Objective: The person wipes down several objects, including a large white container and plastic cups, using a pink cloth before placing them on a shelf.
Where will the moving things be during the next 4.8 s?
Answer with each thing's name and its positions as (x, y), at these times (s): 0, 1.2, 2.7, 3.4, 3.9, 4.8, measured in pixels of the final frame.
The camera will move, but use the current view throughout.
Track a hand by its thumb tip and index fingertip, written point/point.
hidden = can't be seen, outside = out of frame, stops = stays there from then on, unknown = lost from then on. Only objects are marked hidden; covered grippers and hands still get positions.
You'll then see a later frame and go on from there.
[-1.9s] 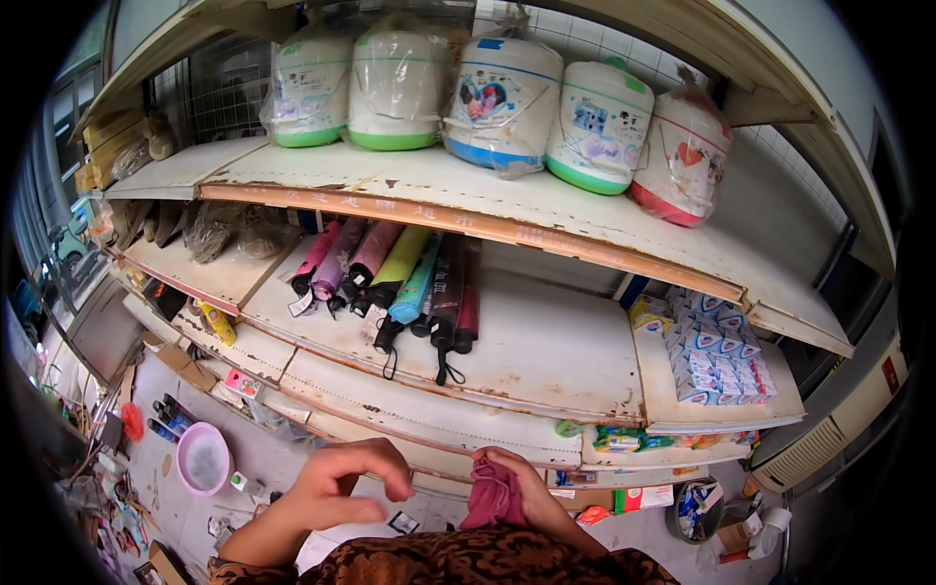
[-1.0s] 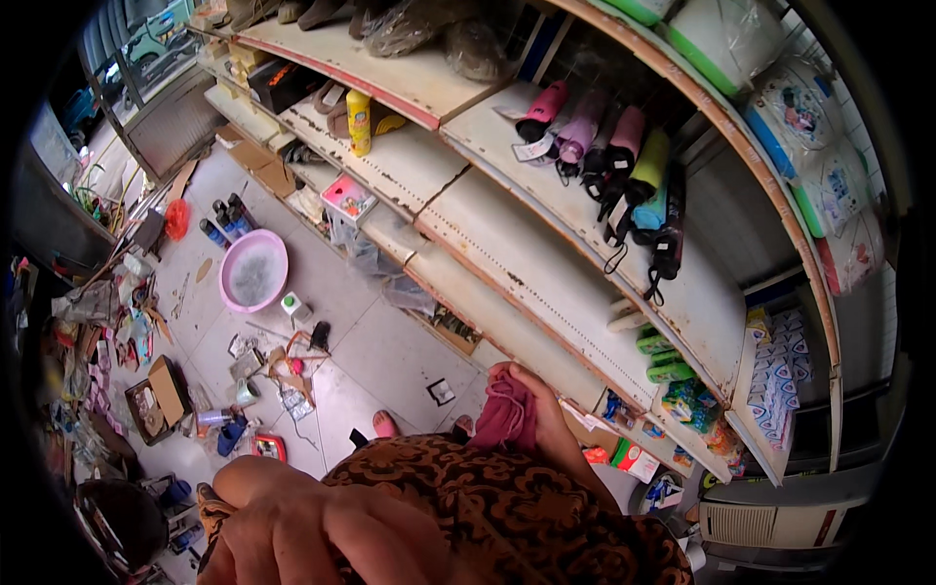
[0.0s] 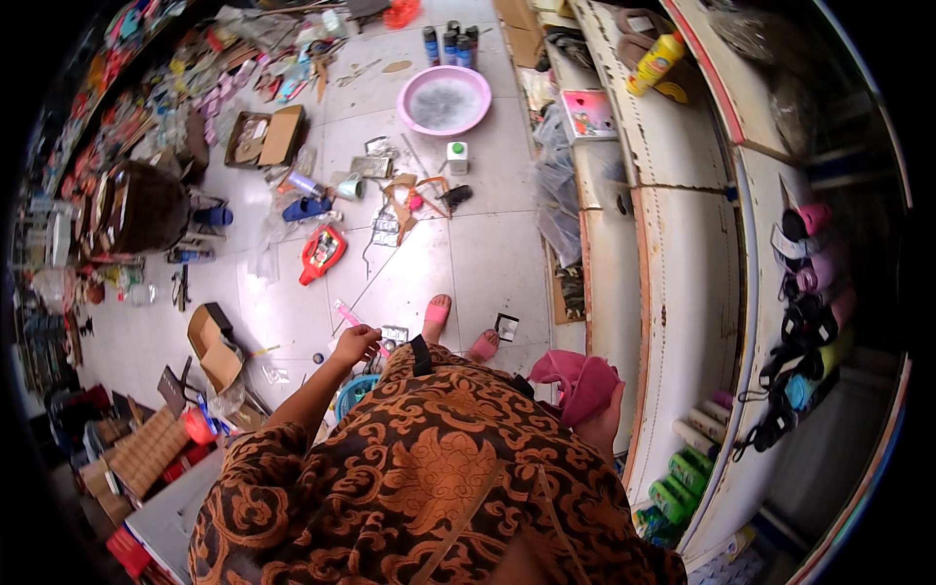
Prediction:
pink cloth: (576, 385) (520, 285) (488, 214) (479, 207) (468, 220) (442, 227)
left hand: (378, 332)/(378, 341) (335, 297)/(342, 309) (323, 339)/(333, 344) (303, 289)/(310, 296) (285, 268)/(290, 276) (302, 201)/(306, 205)
right hand: (622, 383)/(607, 365) (548, 265)/(532, 266) (484, 202)/(488, 185) (479, 199)/(478, 190) (469, 214)/(466, 205) (441, 221)/(447, 219)

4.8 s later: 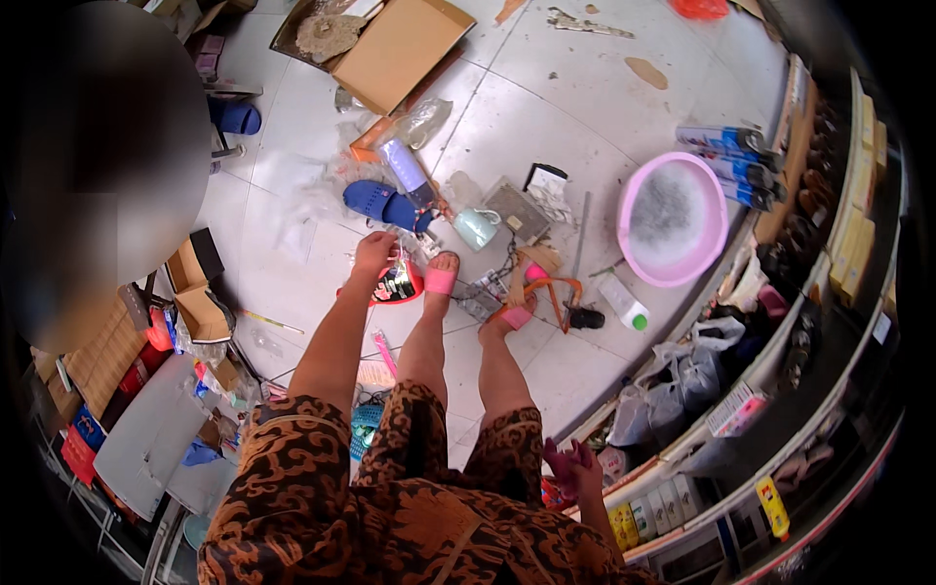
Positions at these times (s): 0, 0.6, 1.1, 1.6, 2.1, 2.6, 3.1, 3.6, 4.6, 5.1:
pink cloth: (565, 464) (567, 432) (568, 405) (556, 407) (576, 412) outside (734, 461) (651, 557) (674, 459) (773, 173)
lavender bottle in plastic wrap: (408, 173) (392, 167) (414, 189) (429, 228) (523, 391) (721, 548) outside (642, 577) (142, 414) hidden
left hand: (394, 233)/(397, 239) (427, 182)/(411, 171) (395, 212)/(397, 185) (415, 258)/(437, 249) (529, 428)/(522, 349) (574, 565)/(606, 507) outside/(709, 544) outside/(600, 485) (178, 440)/(211, 367) outside
right hand: (569, 467)/(573, 443) (559, 460)/(562, 441) (578, 407)/(581, 384) (562, 404)/(560, 385) (553, 449)/(565, 403) outside (787, 484)/(784, 449) (683, 561)/(711, 526) (730, 453)/(738, 384) (805, 117)/(766, 106)

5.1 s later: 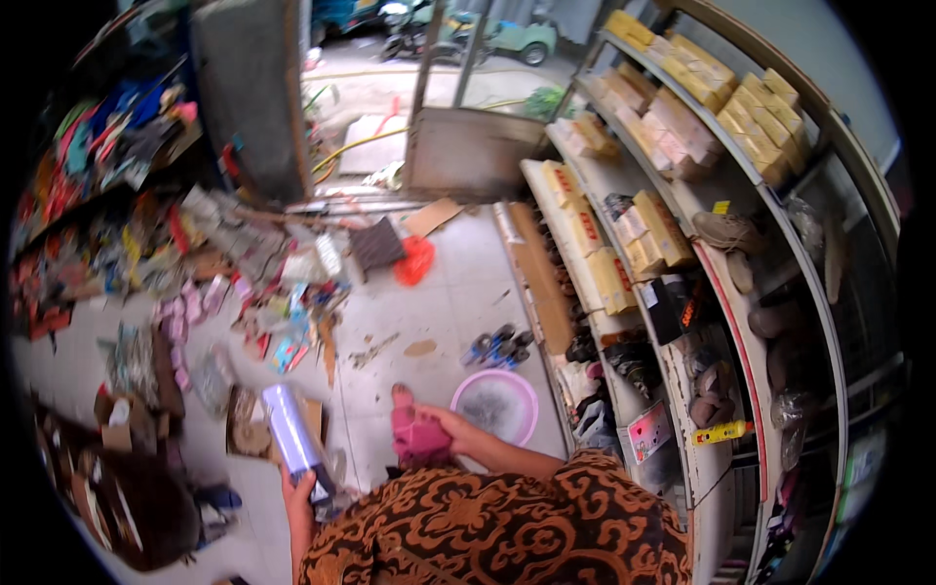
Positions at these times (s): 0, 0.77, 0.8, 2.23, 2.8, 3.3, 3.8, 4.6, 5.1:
pink cloth: (420, 437) (406, 298) (407, 293) (484, 438) (459, 494) (459, 455) (447, 430) (335, 328) (307, 317)
lavender bottle in plastic wrap: (297, 442) (405, 220) (408, 217) (741, 340) (826, 339) (837, 339) hidden hidden hidden
left hand: (311, 475)/(299, 455) (386, 235)/(385, 240) (389, 231)/(388, 236) (713, 313)/(704, 333) (821, 332)/(808, 338) (843, 328)/(835, 337) (793, 371)/(791, 373) (490, 437)/(491, 438) (464, 443)/(466, 444)
right hand: (416, 409)/(408, 416) (389, 269)/(382, 272) (392, 264)/(385, 268) (507, 455)/(506, 450) (475, 517)/(474, 507) (465, 478)/(464, 470) (440, 455)/(446, 452) (315, 336)/(319, 343) (290, 323)/(290, 331)

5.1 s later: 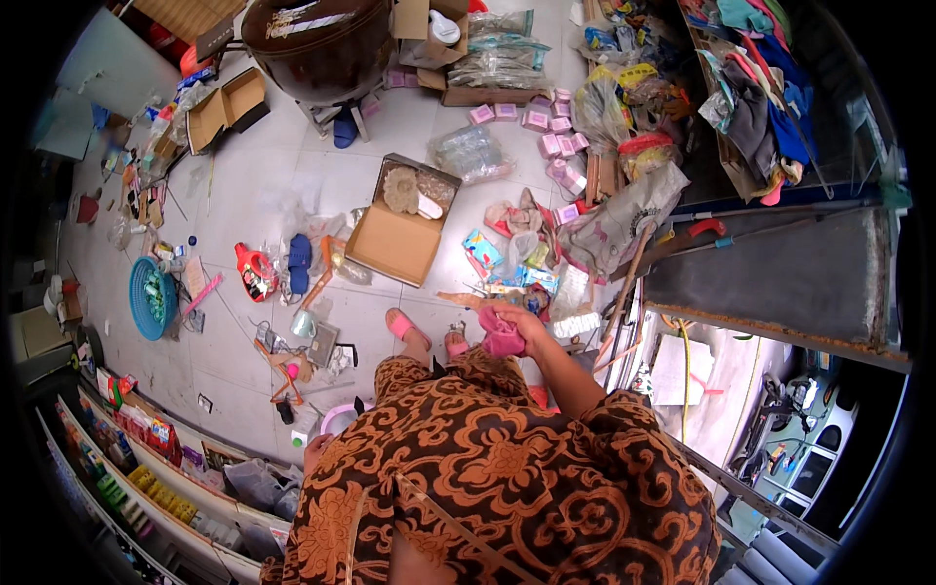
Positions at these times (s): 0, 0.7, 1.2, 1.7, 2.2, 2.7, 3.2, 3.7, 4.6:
pink cloth: (500, 333) (502, 219) (479, 189) (472, 179) (482, 154) (425, 125) (246, 294) (203, 388) (199, 520)
wrapped bundle of clear plastic cups: (471, 154) (471, 154) (471, 154) (469, 149) (436, 127) (345, 158) (250, 373) (255, 435) (214, 528)
left hand: (330, 438)/(331, 435) (330, 397)/(331, 402) (380, 400)/(383, 413) (384, 387)/(389, 398) (390, 212)/(360, 207) (357, 224)/(295, 194) (284, 411)/(248, 399) (291, 458)/(281, 444) (251, 537)/(247, 535)
right hand: (498, 311)/(490, 307) (498, 206)/(498, 205) (477, 176)/(486, 171) (478, 166)/(480, 170) (473, 153)/(477, 153) (419, 177)/(419, 172) (282, 350)/(275, 343) (260, 430)/(252, 427) (243, 524)/(215, 533)

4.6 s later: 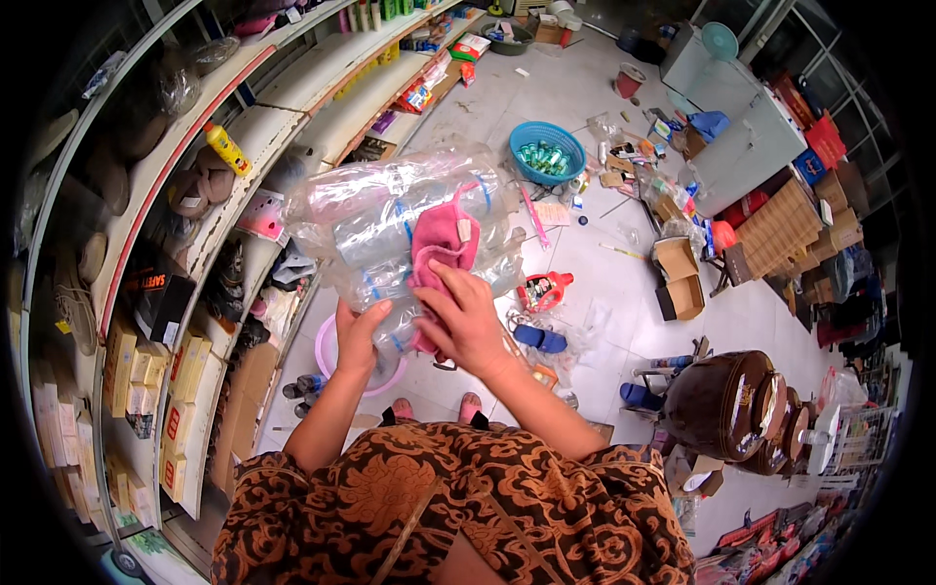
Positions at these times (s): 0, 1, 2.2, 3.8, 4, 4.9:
pink cloth: (443, 256) (436, 247) (274, 341) (515, 322) (533, 295) (493, 315)
wrapped bundle of clear plastic cups: (402, 241) (339, 276) (436, 277) (398, 305) (401, 251) (417, 234)
left hand: (386, 305)/(373, 277) (325, 345)/(311, 304) (415, 383)/(398, 319) (339, 364)/(348, 342) (335, 336)/(357, 338) (331, 268)/(349, 248)
right hand: (423, 324)/(426, 278) (451, 222)/(458, 199) (332, 339)/(302, 340) (509, 261)/(470, 255) (508, 236)/(464, 229) (501, 262)/(481, 240)

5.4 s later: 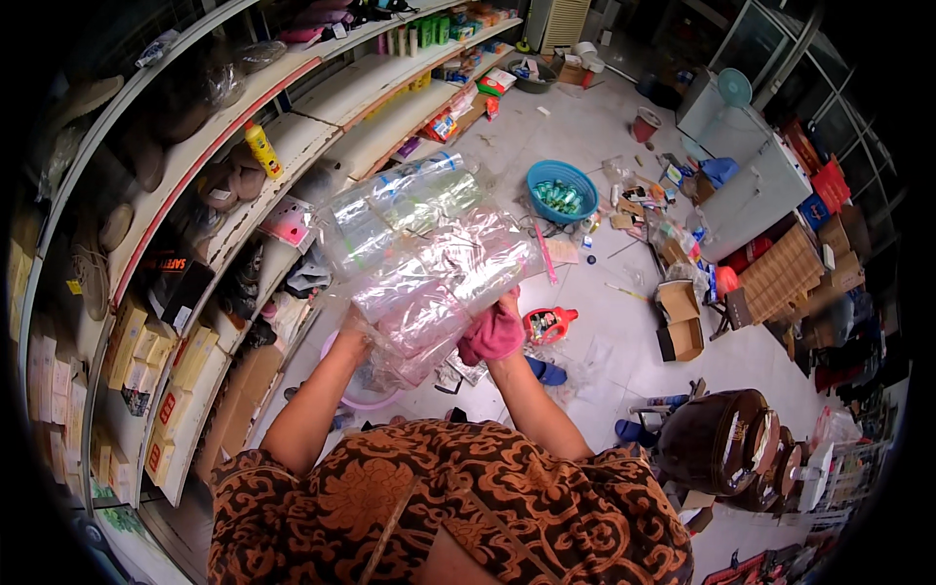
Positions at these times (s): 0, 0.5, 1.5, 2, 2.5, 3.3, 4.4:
pink cloth: (493, 333) (537, 252) (312, 314) (329, 305) (382, 281) (388, 312) (502, 313)
wrapped bundle of clear plastic cups: (424, 263) (389, 261) (402, 270) (412, 261) (421, 330) (327, 239) (208, 1)
left hand: (383, 303)/(385, 287) (357, 304)/(364, 290) (355, 305)/(360, 288) (350, 319)/(359, 303) (384, 344)/(376, 316) (335, 302)/(354, 286) outside
right hand: (498, 285)/(493, 265) (560, 218)/(547, 189) (337, 330)/(328, 309) (334, 307)/(322, 288) (348, 298)/(334, 281) (421, 268)/(415, 253) (516, 293)/(512, 290)

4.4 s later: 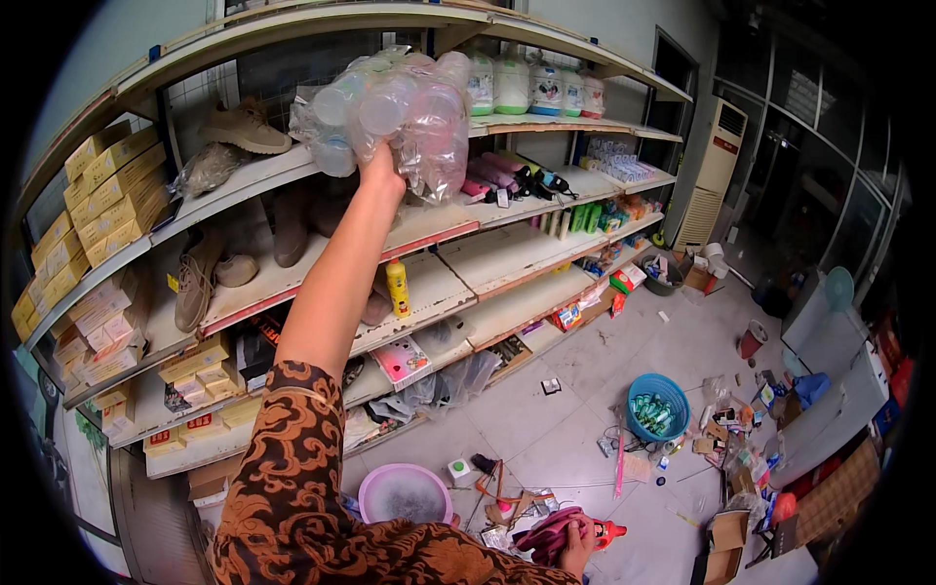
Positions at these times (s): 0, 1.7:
pink cloth: (553, 535) (560, 518)
left hand: (389, 120)/(395, 119) (426, 161)/(415, 135)
right hand: (573, 522)/(571, 518) (591, 513)/(586, 509)

